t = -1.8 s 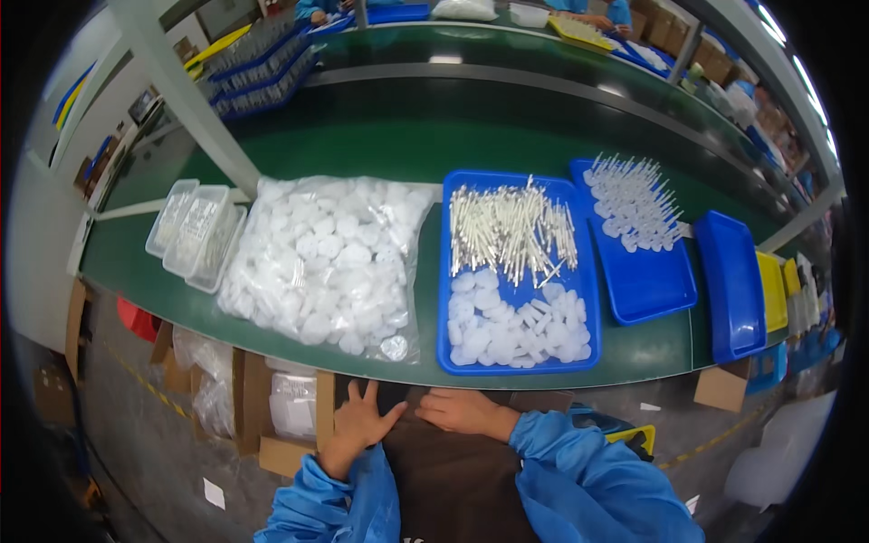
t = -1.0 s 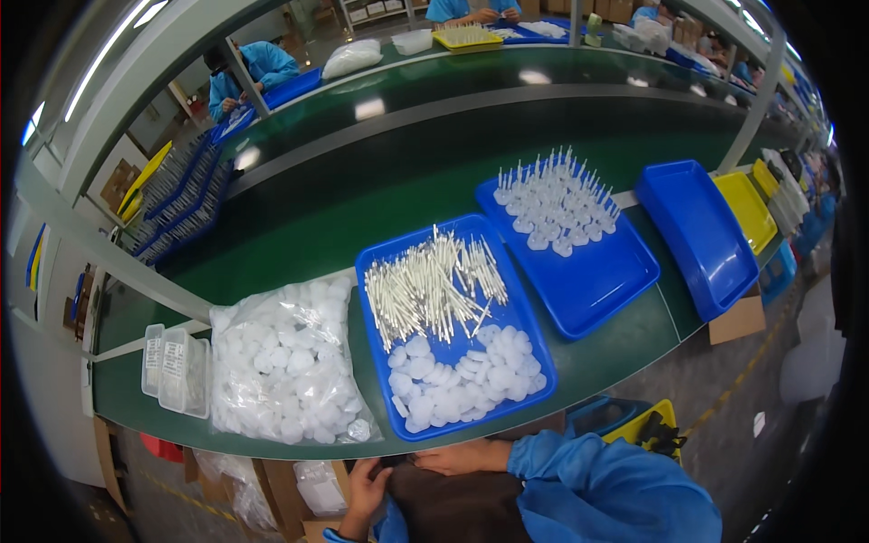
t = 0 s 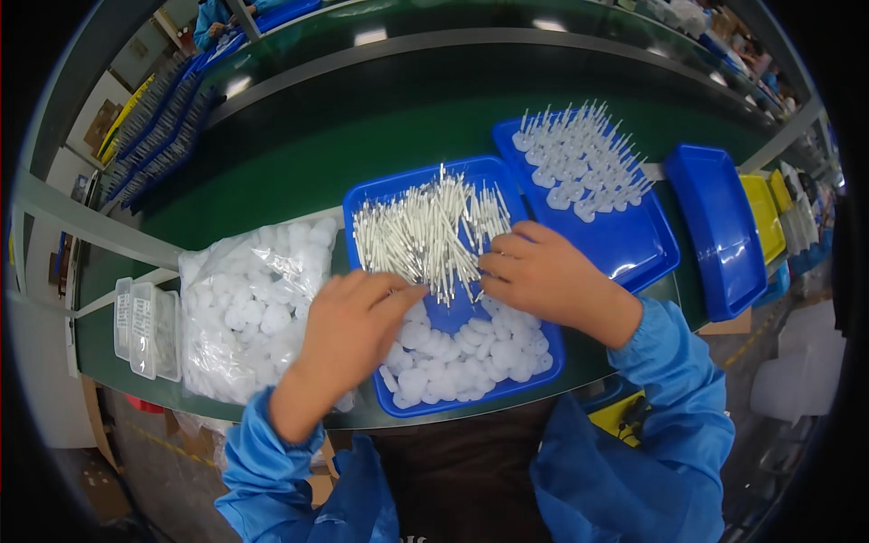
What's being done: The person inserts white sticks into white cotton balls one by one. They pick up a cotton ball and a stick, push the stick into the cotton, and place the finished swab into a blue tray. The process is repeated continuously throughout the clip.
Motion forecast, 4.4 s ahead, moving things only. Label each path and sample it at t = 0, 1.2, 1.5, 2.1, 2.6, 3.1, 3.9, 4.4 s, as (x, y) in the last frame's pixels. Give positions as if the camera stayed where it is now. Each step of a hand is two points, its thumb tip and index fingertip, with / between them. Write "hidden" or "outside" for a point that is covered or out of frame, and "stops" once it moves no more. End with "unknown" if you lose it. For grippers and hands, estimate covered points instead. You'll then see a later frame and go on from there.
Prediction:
white round plastic disc: hidden (432, 303) (433, 293) (435, 271) (423, 245) (419, 243) (429, 259) (425, 262)
white metal-tipped stick: hidden (437, 219) (487, 214) (471, 241) (449, 246) (461, 252) (443, 257) (438, 251)
left hand: (396, 308)/(421, 291) (440, 272)/(446, 261) (416, 320)/(435, 303) (425, 276)/(451, 253) (424, 257)/(425, 214) (414, 257)/(415, 219) (425, 273)/(428, 230) (418, 275)/(427, 231)
right hand: (503, 284)/(500, 283) (453, 232)/(448, 220) (489, 226)/(485, 220) (472, 242)/(467, 237) (455, 252)/(445, 236) (457, 259)/(450, 242) (441, 269)/(444, 269) (442, 261)/(449, 252)

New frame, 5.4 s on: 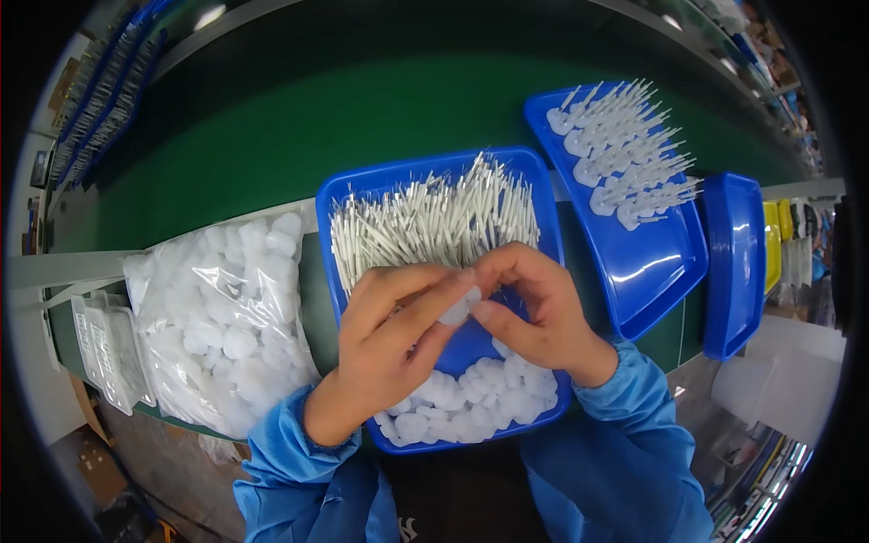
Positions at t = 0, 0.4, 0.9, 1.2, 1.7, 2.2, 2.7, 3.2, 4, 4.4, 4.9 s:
white round plastic disc: (460, 305) (469, 322) (426, 291) (415, 284) (406, 291) (407, 281) (408, 278) (420, 296) (428, 307) (438, 304) (451, 325)
white metal-tipped stick: hidden hidden (451, 346) (437, 339) (438, 347) (443, 332) (450, 318) (444, 339) (462, 339) hidden hidden
white metal-tipped stick: hidden hidden hidden (518, 273) (468, 311) (474, 305) (470, 299) (449, 309) (446, 301) hidden hidden
left hand: (451, 315)/(468, 277) (462, 342)/(481, 311) (422, 304)/(432, 267) (417, 298)/(421, 256) (407, 306)/(406, 267) (404, 299)/(404, 260) (408, 301)/(406, 260) (418, 312)/(422, 272) (419, 323)/(432, 281) (437, 336)/(427, 281) (445, 343)/(445, 312)
right hand: (469, 319)/(467, 281) (504, 301)/(501, 297) (488, 239)/(503, 235) (499, 281)/(498, 264) (456, 314)/(448, 296) (460, 309)/(454, 287) (459, 305)/(458, 284) (443, 321)/(451, 304) (446, 316)/(459, 307) (454, 317)/(460, 295) (463, 333)/(457, 298)

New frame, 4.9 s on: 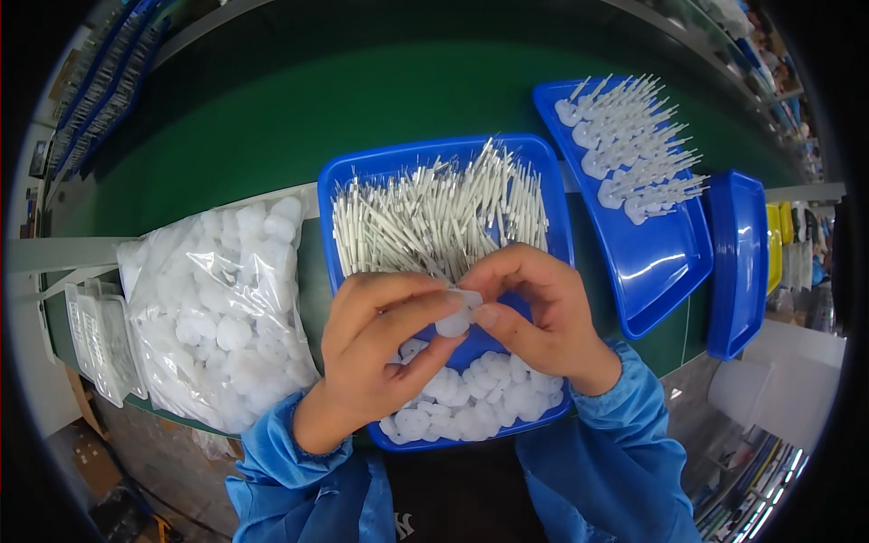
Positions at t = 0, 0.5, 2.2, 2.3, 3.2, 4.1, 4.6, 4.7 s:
white round plastic disc: (458, 312) (464, 315) (418, 280) (418, 281) (440, 291) (442, 291) (459, 319) (457, 319)
white metal-tipped stick: hidden hidden (441, 330) (441, 328) (455, 332) (470, 329) (481, 318) (483, 316)
white metal-tipped stick: hidden hidden (452, 329) (454, 329) (463, 336) (478, 332) (489, 321) (491, 318)
white metal-tipped stick: hidden hidden (487, 308) (485, 307) (460, 292) (487, 301) (500, 300) (502, 300)
left hand: (449, 331)/(452, 296) (454, 337)/(460, 297) (409, 309)/(416, 254) (409, 308)/(417, 254) (419, 313)/(440, 269) (452, 331)/(441, 264) (446, 340)/(464, 291) (448, 341)/(462, 290)
right hand: (470, 321)/(464, 283) (490, 298)/(483, 280) (469, 311)/(467, 289) (468, 311)/(465, 289) (456, 312)/(464, 303) (458, 307)/(467, 288) (473, 324)/(470, 285) (473, 330)/(470, 290)

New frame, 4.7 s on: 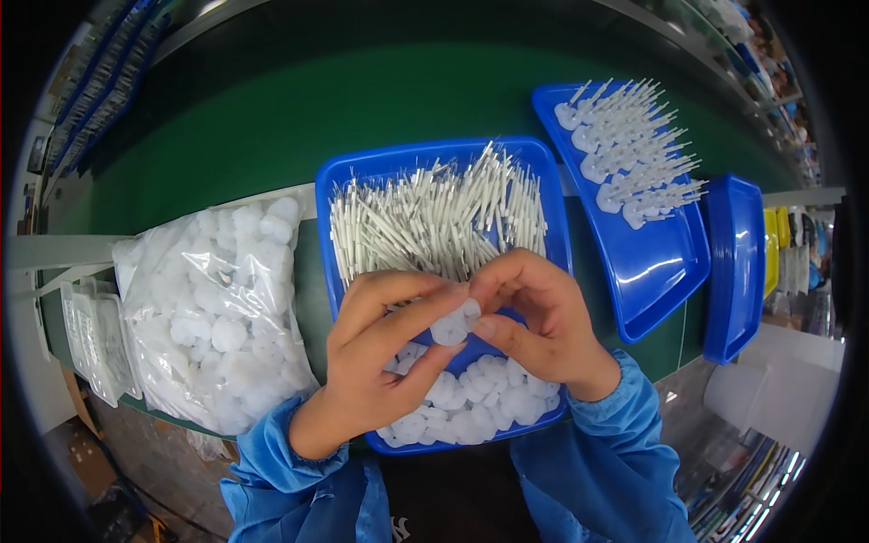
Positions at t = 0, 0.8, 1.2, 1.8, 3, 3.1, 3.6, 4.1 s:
white round plastic disc: (455, 322) (500, 338) (516, 347) hidden (630, 246) stops
white metal-tipped stick: (480, 319) (494, 304) hidden hidden hidden hidden hidden hidden
white metal-tipped stick: (489, 322) (502, 306) hidden hidden hidden hidden hidden hidden
left hand: (445, 344)/(460, 293) (437, 358)/(466, 321) (430, 355)/(463, 315) (437, 359)/(447, 348) (424, 395)/(440, 378) (442, 438)/(467, 415) (570, 235)/(575, 194) (565, 234)/(571, 204)
right hand: (471, 333)/(468, 293) (512, 357)/(511, 334) (494, 350)/(488, 328) (478, 358)/(477, 348) (607, 285)/(612, 276) (607, 289)/(615, 287) (616, 266)/(627, 258) (599, 285)/(605, 269)

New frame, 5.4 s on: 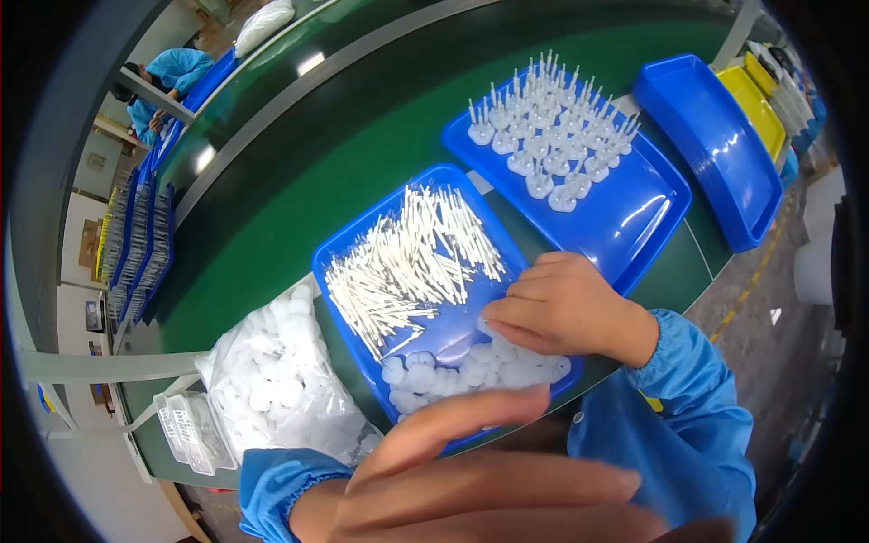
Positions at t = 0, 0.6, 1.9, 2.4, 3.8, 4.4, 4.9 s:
white round plastic disc: hidden hidden (386, 272) (386, 276) (410, 280) (417, 291) (428, 291)
white metal-tipped stick: hidden hidden (400, 286) (436, 271) (420, 271) hidden hidden
left hand: outside outside (397, 289)/(371, 257) (394, 287)/(380, 255) (423, 298)/(403, 265) (425, 299)/(410, 263) (435, 309)/(418, 266)
right hand: (498, 328)/(506, 321) (464, 289)/(462, 287) (422, 296)/(396, 282) (435, 280)/(418, 265) (427, 280)/(430, 275) (428, 291)/(421, 269) (434, 276)/(435, 275)

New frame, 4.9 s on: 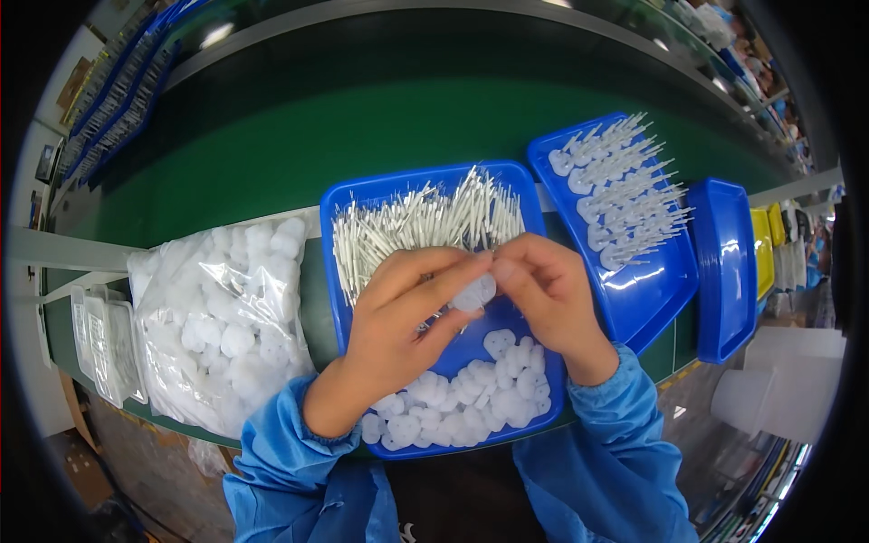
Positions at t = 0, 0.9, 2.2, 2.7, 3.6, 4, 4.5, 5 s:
white round plastic disc: (472, 291) (420, 257) (426, 274) (439, 276) (427, 280) (411, 277) (417, 266) (406, 254)
white metal-tipped stick: hidden (448, 308) hidden hidden hidden (381, 322) (419, 307) (419, 300)
white metal-tipped stick: hidden (476, 285) (445, 267) hidden hidden (405, 315) (446, 307) (436, 296)
left hand: (466, 310)/(485, 264) (411, 272)/(415, 234) (420, 288)/(429, 254) (436, 301)/(427, 252) (423, 299)/(426, 258) (393, 269)/(405, 237) (415, 287)/(417, 221) (402, 278)/(403, 222)
right hand: (485, 277)/(483, 275) (454, 283)/(452, 268) (443, 279)/(451, 274) (454, 285)/(459, 264) (495, 314)/(494, 297) (496, 286)/(484, 278) (457, 286)/(445, 267) (456, 288)/(448, 266)

